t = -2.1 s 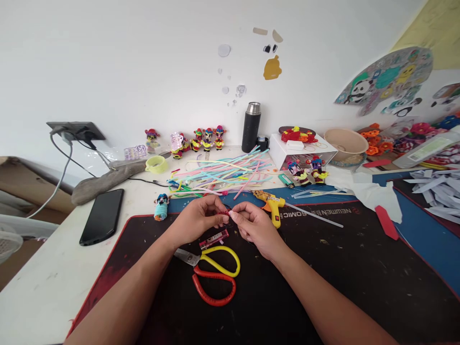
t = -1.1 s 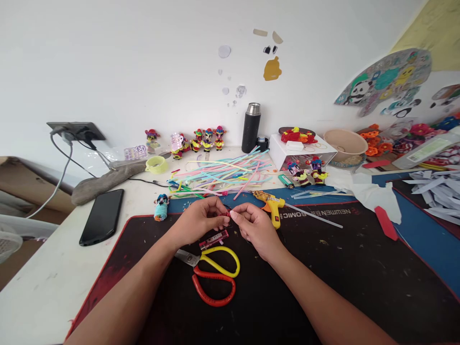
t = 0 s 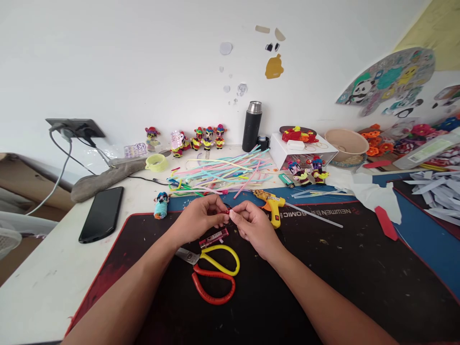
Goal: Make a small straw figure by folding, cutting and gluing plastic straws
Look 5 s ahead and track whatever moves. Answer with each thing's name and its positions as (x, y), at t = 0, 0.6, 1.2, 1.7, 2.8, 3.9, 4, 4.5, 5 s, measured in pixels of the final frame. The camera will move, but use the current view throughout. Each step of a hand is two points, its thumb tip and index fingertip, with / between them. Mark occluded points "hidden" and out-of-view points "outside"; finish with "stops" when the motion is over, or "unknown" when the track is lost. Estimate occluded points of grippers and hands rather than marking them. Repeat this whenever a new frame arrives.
left hand: (232, 219)/(225, 215) (231, 218)/(224, 215) (231, 218)/(225, 215) (229, 217)/(232, 205) (228, 216)/(235, 216) (230, 218)/(233, 207) (230, 218)/(232, 209) (230, 218)/(228, 212) (231, 216)/(228, 213)

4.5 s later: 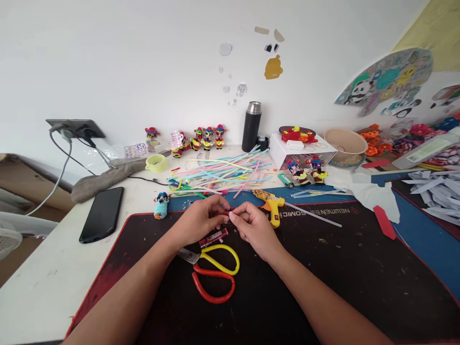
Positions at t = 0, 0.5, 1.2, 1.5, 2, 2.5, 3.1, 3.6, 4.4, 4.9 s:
small pink-red candy wrapper piece: (226, 213) (225, 211) (225, 210) (225, 215) (224, 219) (225, 221) (223, 221) (221, 220) (216, 195) (215, 195)
thin red wrapper strip: hidden hidden hidden hidden hidden hidden (215, 192) (172, 169) stops
left hand: (229, 218)/(228, 212) (230, 215)/(228, 213) (231, 215)/(228, 208) (232, 219)/(232, 212) (229, 223)/(237, 215) (231, 226)/(235, 215) (215, 195)/(209, 205) (172, 169)/(171, 183) (212, 195)/(214, 190) (212, 196)/(213, 199)
right hand: (230, 213)/(235, 217) (232, 211)/(234, 215) (232, 210)/(234, 214) (228, 215)/(231, 217) (228, 217)/(231, 222) (228, 217)/(231, 221) (228, 216)/(232, 221) (226, 214)/(230, 221) (214, 194)/(217, 198) (213, 199)/(215, 198)

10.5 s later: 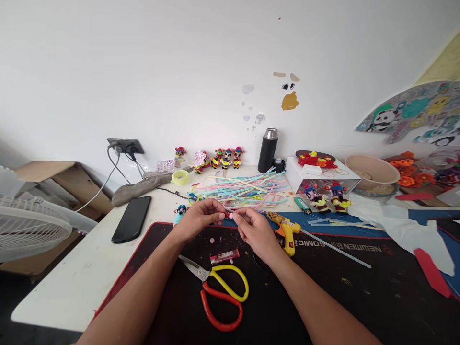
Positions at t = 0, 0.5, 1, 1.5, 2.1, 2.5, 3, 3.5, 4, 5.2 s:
small pink-red candy wrapper piece: (228, 215) (227, 214) (226, 217) (225, 227) (220, 228) stops
left hand: (228, 216)/(223, 214) (227, 215)/(222, 213) (225, 218)/(224, 218) (223, 224)/(222, 226) (219, 213)/(219, 215) (223, 209)/(226, 211) (237, 211)/(237, 211) (239, 205)/(236, 208) (235, 207)/(234, 211) (227, 207)/(226, 208)
right hand: (232, 212)/(233, 217) (233, 213)/(233, 218) (233, 212)/(234, 218) (233, 213)/(233, 219) (237, 209)/(238, 215) (244, 203)/(245, 210) (244, 204)/(244, 211) (241, 208)/(241, 214) (240, 209)/(239, 215) (237, 210)/(237, 215)

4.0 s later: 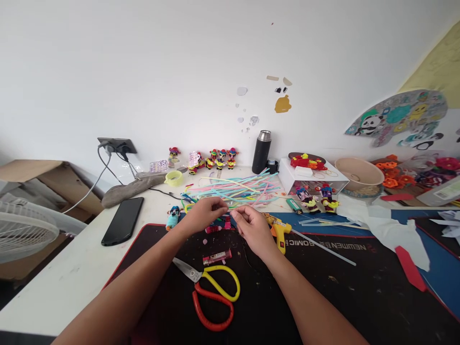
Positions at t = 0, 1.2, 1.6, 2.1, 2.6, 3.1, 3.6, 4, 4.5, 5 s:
tiny red wrapper scrap: (226, 216) (222, 210) (225, 214) (223, 215) (224, 215) (222, 219) (220, 223) (212, 212) hidden hidden
left hand: (228, 208)/(227, 212) (220, 208)/(219, 209) (225, 214)/(223, 215) (221, 212)/(222, 212) (223, 216)/(222, 219) (223, 218)/(222, 223) (222, 221)/(221, 226) (214, 210)/(213, 215) (201, 225)/(199, 228) (198, 238)/(199, 237)
right hand: (232, 210)/(232, 217) (230, 211)/(230, 217) (228, 213)/(228, 218) (229, 214)/(228, 218) (228, 214)/(227, 219) (224, 218)/(225, 223) (221, 220)/(226, 227) (222, 219)/(226, 228) (227, 243)/(229, 250) (265, 245)/(265, 252)

